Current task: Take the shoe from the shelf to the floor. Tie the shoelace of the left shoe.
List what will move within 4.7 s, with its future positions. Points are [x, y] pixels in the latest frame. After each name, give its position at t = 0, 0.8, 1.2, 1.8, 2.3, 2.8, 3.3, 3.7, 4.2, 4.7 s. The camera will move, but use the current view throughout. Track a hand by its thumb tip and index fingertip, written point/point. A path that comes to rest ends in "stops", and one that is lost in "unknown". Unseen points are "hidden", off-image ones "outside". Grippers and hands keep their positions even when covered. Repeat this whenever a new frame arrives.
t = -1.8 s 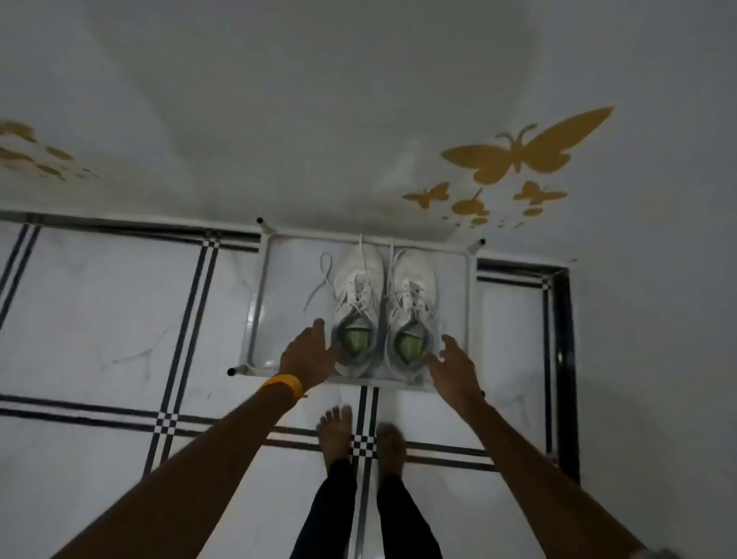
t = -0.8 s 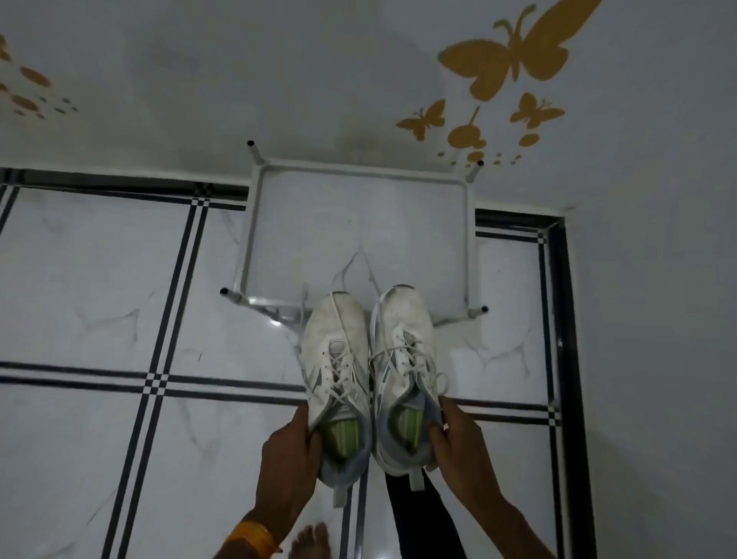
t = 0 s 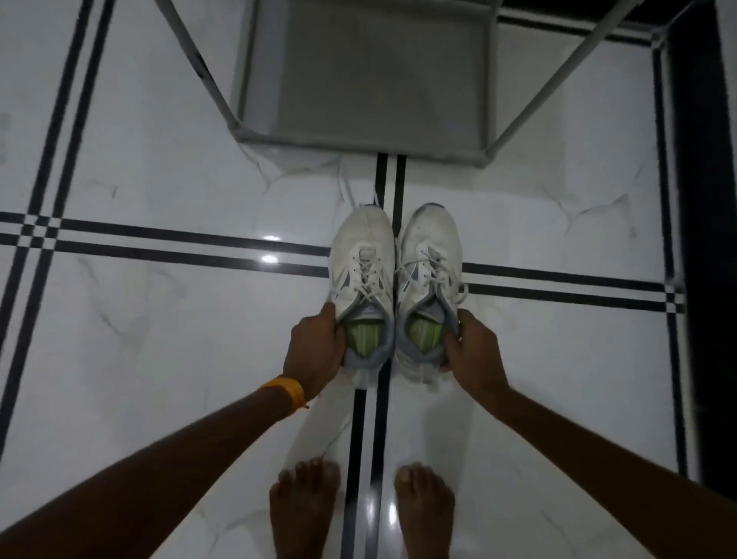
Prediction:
white sneaker with green insole: [364, 293] [361, 300] [361, 304] [366, 312] [368, 325] [366, 319] [367, 326] [367, 314] [359, 296] [361, 304]
left hand: [340, 317]/[339, 316] [349, 275]/[357, 275] [327, 280]/[335, 276] [347, 264]/[359, 272] [388, 239]/[384, 259] [387, 264]/[384, 235] [385, 254]/[382, 272] [344, 249]/[349, 243] [319, 272]/[320, 255] [341, 286]/[339, 285]
right hand: [450, 326]/[447, 329] [374, 279]/[374, 291] [397, 288]/[391, 287] [391, 276]/[384, 280] [384, 256]/[375, 279] [392, 230]/[380, 246] [381, 264]/[392, 247] [433, 248]/[439, 251] [464, 261]/[474, 260] [398, 296]/[393, 293]

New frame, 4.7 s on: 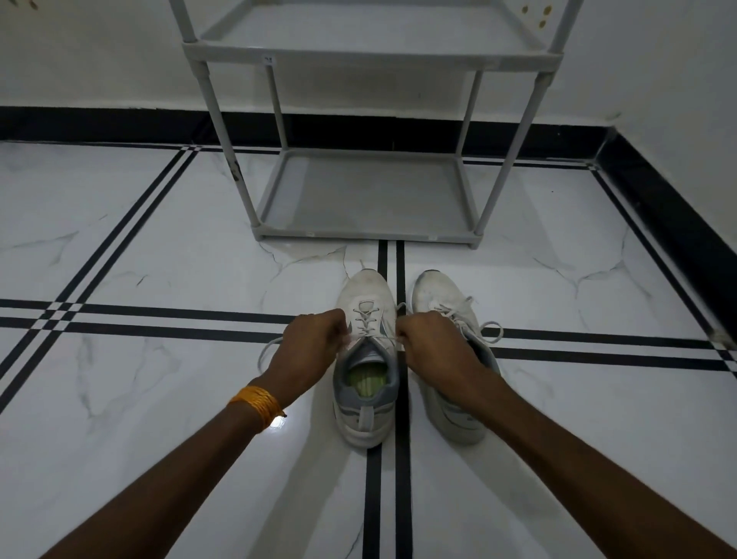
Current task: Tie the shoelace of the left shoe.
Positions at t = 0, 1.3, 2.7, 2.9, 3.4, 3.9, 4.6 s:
white sneaker with green insole: [367, 355] [363, 360] [367, 363] [370, 363] [363, 368] stops
left hand: [345, 334]/[342, 334] [361, 304]/[369, 299] [367, 294]/[355, 307] [367, 297]/[357, 309] [363, 299]/[356, 310] [328, 313]/[316, 323] [322, 318]/[313, 330]
right hand: [407, 340]/[402, 340] [375, 302]/[373, 294] [374, 308]/[378, 316] [378, 307]/[384, 295] [362, 312]/[369, 305] [443, 371]/[437, 356] [416, 364]/[423, 361]

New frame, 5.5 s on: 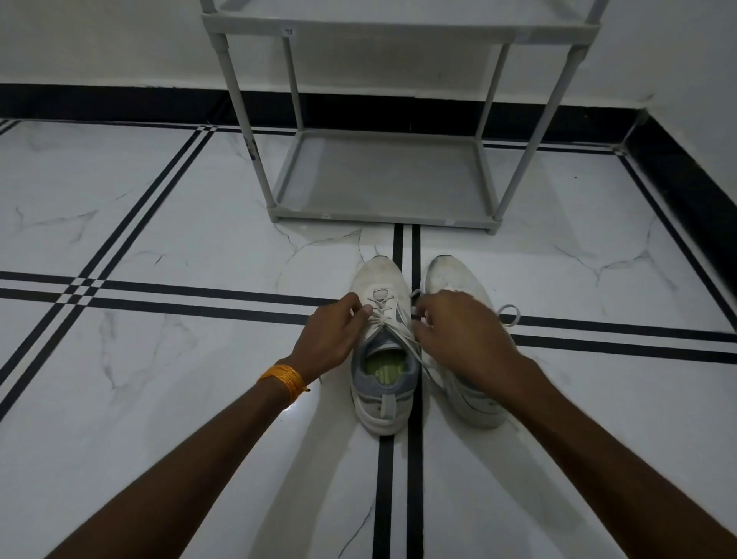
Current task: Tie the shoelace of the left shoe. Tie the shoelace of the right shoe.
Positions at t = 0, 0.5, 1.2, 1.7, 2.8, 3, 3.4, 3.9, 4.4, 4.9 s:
white sneaker with green insole: [382, 343] [377, 350] [362, 357] [388, 366] stops
white sneaker with green insole: [466, 339] [466, 339] [466, 339] [463, 339] [439, 337] [435, 332] [432, 333] [435, 340] [439, 339] [442, 343]
left hand: [369, 304]/[361, 319] [366, 315]/[353, 334] [369, 294]/[358, 299] [458, 308]/[461, 312] [443, 254]/[442, 229] [376, 248]/[372, 229] [423, 306]/[415, 310] [433, 327]/[412, 324] [438, 268]/[409, 288] [476, 292]/[457, 284]
right hand: [412, 318]/[419, 315] [420, 356]/[410, 339] [488, 302]/[503, 291] [494, 314]/[487, 333] [459, 317]/[450, 310] [465, 317]/[461, 318] [465, 309]/[464, 317] [438, 332]/[468, 331] [469, 294]/[493, 315] [451, 209]/[462, 232]

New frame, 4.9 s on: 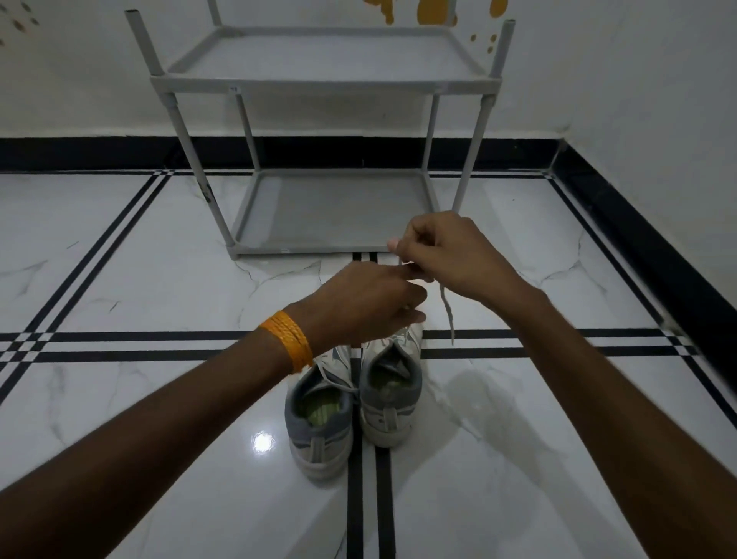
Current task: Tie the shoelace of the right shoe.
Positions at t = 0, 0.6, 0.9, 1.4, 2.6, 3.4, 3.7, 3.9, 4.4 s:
left hand: [420, 311]/[403, 306] [400, 271]/[404, 273] [403, 280]/[409, 263] [411, 289]/[401, 297] [377, 330]/[382, 314] [379, 345]/[371, 346] [378, 341]/[367, 347] [393, 323]/[381, 344] [397, 309]/[408, 310]
right hand: [389, 239]/[402, 258] [416, 251]/[418, 264] [425, 175]/[416, 180] [428, 261]/[435, 254] [411, 338]/[418, 337] [432, 359]/[431, 354] [440, 355]/[439, 361] [431, 321]/[423, 335] [414, 315]/[411, 304]

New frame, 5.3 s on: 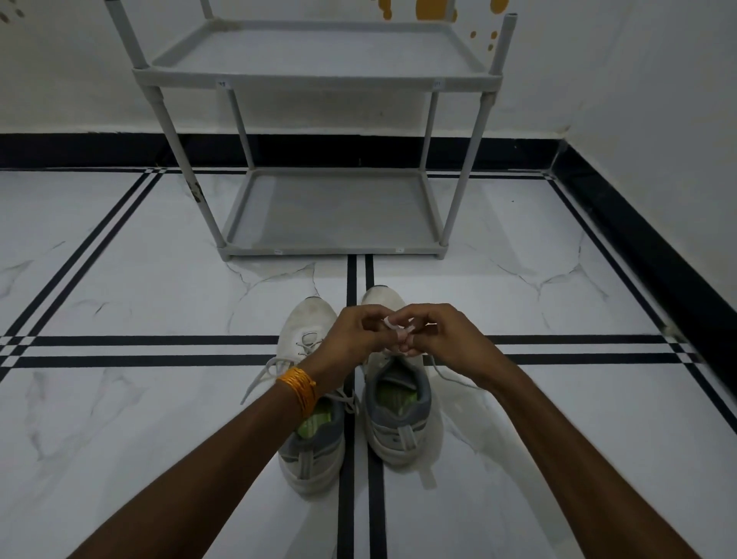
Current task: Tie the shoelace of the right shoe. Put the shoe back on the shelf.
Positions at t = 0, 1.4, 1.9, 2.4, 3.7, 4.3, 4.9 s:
left hand: [405, 332]/[405, 324] [396, 317]/[402, 338] [356, 324]/[353, 340] [356, 321]/[361, 322] [351, 346]/[356, 337] [365, 345]/[364, 343] [311, 355]/[281, 324]
right hand: [407, 340]/[390, 322] [398, 338]/[407, 329] [442, 377]/[445, 391] [438, 342]/[446, 350] [418, 362]/[421, 367] [424, 374]/[422, 370] [405, 377]/[410, 378]

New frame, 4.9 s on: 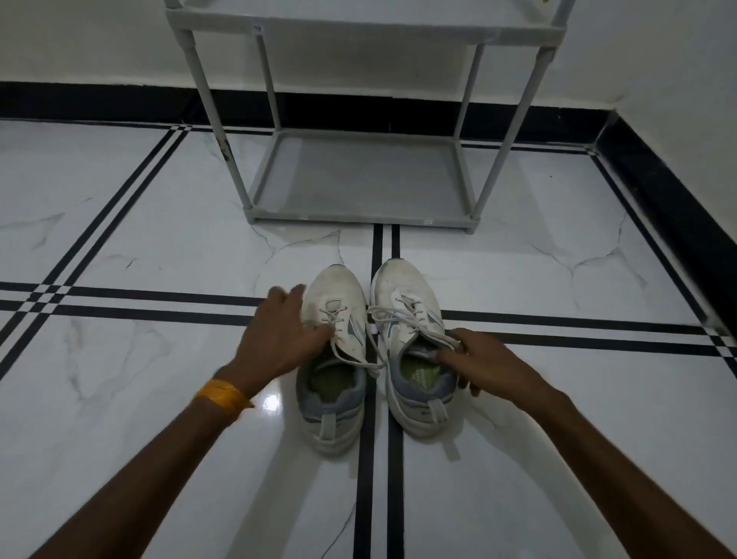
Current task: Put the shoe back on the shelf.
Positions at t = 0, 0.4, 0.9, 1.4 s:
white sneaker with green insole: [333, 354] [336, 335] [326, 183] outside
white sneaker with green insole: [412, 346] [400, 327] [433, 193] outside
left hand: [336, 322]/[306, 289] [320, 337]/[314, 311] [302, 164]/[293, 152] outside
right hand: [430, 350]/[434, 351] [426, 348]/[415, 343] [498, 232]/[463, 212] outside

